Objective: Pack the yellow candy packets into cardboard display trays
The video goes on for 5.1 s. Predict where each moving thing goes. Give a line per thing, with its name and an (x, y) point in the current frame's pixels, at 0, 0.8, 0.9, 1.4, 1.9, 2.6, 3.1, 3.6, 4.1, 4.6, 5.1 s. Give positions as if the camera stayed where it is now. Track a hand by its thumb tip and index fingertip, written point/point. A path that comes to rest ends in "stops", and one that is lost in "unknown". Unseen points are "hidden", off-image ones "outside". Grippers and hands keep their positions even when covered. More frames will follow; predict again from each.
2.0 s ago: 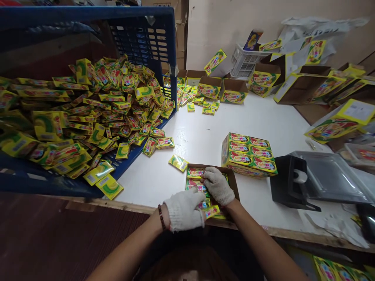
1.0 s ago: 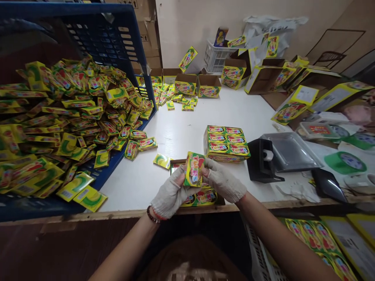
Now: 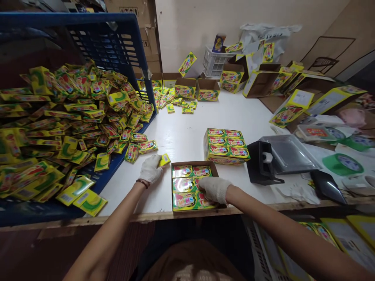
yellow candy packet: (163, 161) (152, 145) (152, 143) (149, 147) (149, 147) (149, 147) (149, 147) (149, 147) (154, 149) (172, 165) hidden
yellow candy packet: (148, 146) (143, 144) (144, 143) (197, 164) (202, 169) hidden hidden hidden hidden hidden hidden
yellow candy packet: (132, 153) (132, 153) (132, 153) (132, 153) (132, 153) (132, 153) (128, 154) (162, 164) (182, 201) hidden hidden
left hand: (163, 165)/(164, 158) (150, 149)/(151, 142) (153, 147)/(152, 141) (193, 171)/(195, 156) (195, 172)/(195, 173) (218, 196)/(213, 174) (152, 153)/(153, 145) (164, 172)/(153, 159) (163, 154)/(154, 146) (173, 164)/(175, 165) (140, 140)/(142, 136)
right hand: (206, 195)/(201, 191) (205, 182)/(200, 181) (203, 181)/(200, 180) (205, 163)/(203, 158) (211, 167)/(207, 165) (215, 168)/(208, 162) (191, 191)/(188, 176) (187, 182)/(185, 167) (188, 193)/(183, 195) (186, 173)/(181, 161) (181, 179)/(181, 184)

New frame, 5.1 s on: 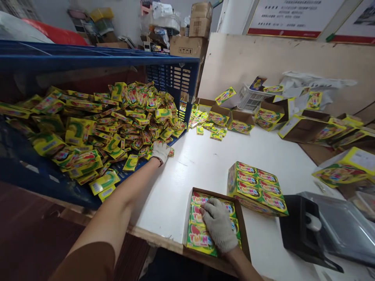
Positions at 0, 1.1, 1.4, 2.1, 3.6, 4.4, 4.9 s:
yellow candy packet: (169, 151) (170, 158) (171, 163) (187, 182) (205, 215) hidden hidden
yellow candy packet: (107, 193) (107, 193) (107, 193) (107, 193) (107, 193) (152, 194) hidden
yellow candy packet: (104, 181) (104, 181) (104, 181) (104, 181) (104, 181) (104, 181) (117, 175)
left hand: (170, 152)/(173, 149) (169, 168)/(167, 164) (168, 169)/(168, 163) (188, 187)/(191, 182) (215, 260)/(215, 245) (150, 201)/(151, 194) (124, 185)/(120, 179)
right hand: (203, 208)/(202, 214) (206, 194)/(202, 191) (196, 212)/(201, 190) (212, 208)/(210, 191) (220, 230)/(216, 227) unknown

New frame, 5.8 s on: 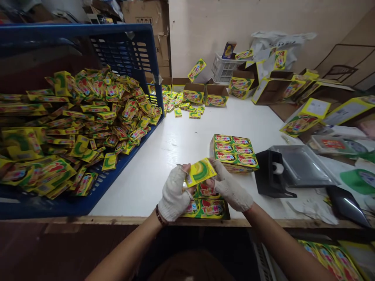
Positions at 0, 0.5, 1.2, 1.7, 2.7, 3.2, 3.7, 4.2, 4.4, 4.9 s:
yellow candy packet: (200, 172) (192, 175) hidden hidden hidden hidden hidden hidden hidden hidden
yellow candy packet: (110, 162) (110, 162) (110, 160) (169, 170) (186, 211) hidden hidden hidden hidden hidden
yellow candy packet: hidden hidden hidden hidden hidden (128, 147) (159, 158) (184, 190) hidden hidden
yellow candy packet: hidden hidden hidden hidden hidden hidden hidden (145, 140) (148, 139) (156, 156)
left hand: (193, 185)/(192, 166) (192, 175)/(193, 166) (117, 164)/(111, 161) (164, 171)/(170, 168) (140, 154)/(137, 144) (133, 156)/(126, 147) (159, 164)/(157, 157) (151, 148)/(144, 141) (152, 142)/(141, 137) (158, 152)/(155, 152)
right hand: (206, 176)/(203, 162) (209, 172)/(207, 169) (212, 182)/(203, 175) (213, 180)/(206, 179) (193, 202)/(189, 199) (192, 189)/(188, 184) (192, 181)/(190, 170) (185, 185)/(183, 183) (183, 186)/(179, 183) (187, 184)/(184, 179)

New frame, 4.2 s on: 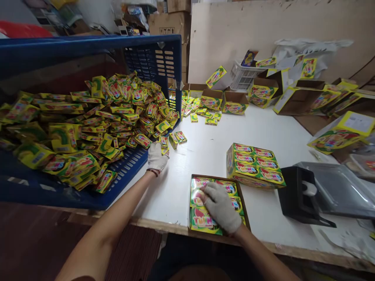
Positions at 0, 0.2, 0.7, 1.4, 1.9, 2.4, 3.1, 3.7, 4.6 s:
yellow candy packet: (163, 143) (166, 141) (172, 159) (203, 169) (200, 182) hidden hidden hidden hidden
yellow candy packet: hidden hidden (158, 149) (158, 149) (168, 151) (183, 171) (221, 219) hidden hidden
yellow candy packet: (173, 140) (173, 140) (173, 140) (173, 140) (173, 140) (173, 140) (173, 140) (182, 139) hidden
left hand: (169, 151)/(162, 143) (169, 144)/(159, 138) (174, 155)/(171, 155) (190, 161)/(189, 157) (170, 153)/(168, 151) (203, 179)/(209, 183) (218, 230)/(219, 215) (186, 149)/(183, 140) (205, 146)/(203, 139)
right hand: (203, 193)/(200, 191) (201, 194)/(197, 190) (206, 193)/(202, 187) (208, 171)/(201, 162) (197, 182)/(193, 172) unknown

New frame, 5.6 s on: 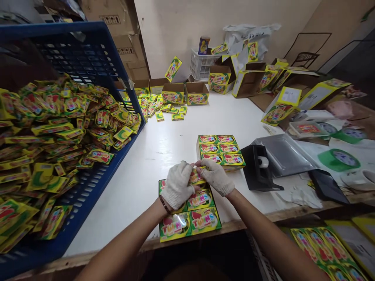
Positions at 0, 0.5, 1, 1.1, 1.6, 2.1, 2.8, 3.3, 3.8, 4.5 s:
cardboard display tray: (189, 208) (189, 207) (190, 207) (190, 207) (189, 207) (189, 204) (188, 198) stops
yellow candy packet: (197, 175) (191, 181) (195, 181) (195, 181) (195, 181) (195, 181) hidden hidden hidden hidden
clear plastic tray lid: hidden hidden hidden hidden hidden hidden (300, 153) (289, 150) (296, 150) (186, 178)
left hand: (197, 183)/(195, 168) (180, 181)/(180, 178) (179, 181)/(179, 179) (179, 180)/(178, 178) (176, 179)/(174, 175) (172, 176)/(170, 172) (194, 207)/(190, 185) unknown
right hand: (197, 168)/(195, 166) (194, 176)/(191, 173) (200, 175)/(197, 170) (202, 172)/(196, 174) (201, 173)/(197, 175) (203, 175)/(198, 175) (227, 165)/(224, 159) (276, 150)/(276, 152) (287, 143)/(287, 143) (205, 171)/(209, 174)

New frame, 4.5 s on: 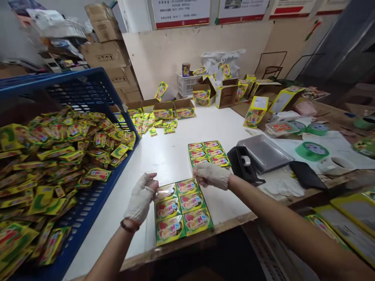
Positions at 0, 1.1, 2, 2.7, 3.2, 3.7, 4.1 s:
clear plastic tray lid: (176, 181) (182, 208) stops
strip of clear tape: hidden hidden (255, 173) (247, 198) (204, 194) hidden hidden
left hand: (156, 179)/(155, 174) (201, 198)/(202, 187) (205, 204)/(202, 187) (207, 206)/(203, 187) (203, 200)/(203, 186) (178, 242)/(191, 234) (175, 242)/(192, 228)
right hand: (192, 174)/(197, 176) (208, 207)/(200, 195) (256, 174)/(256, 179) (247, 199)/(253, 205) (205, 201)/(210, 202) (248, 182)/(246, 184) (258, 174)/(257, 177)

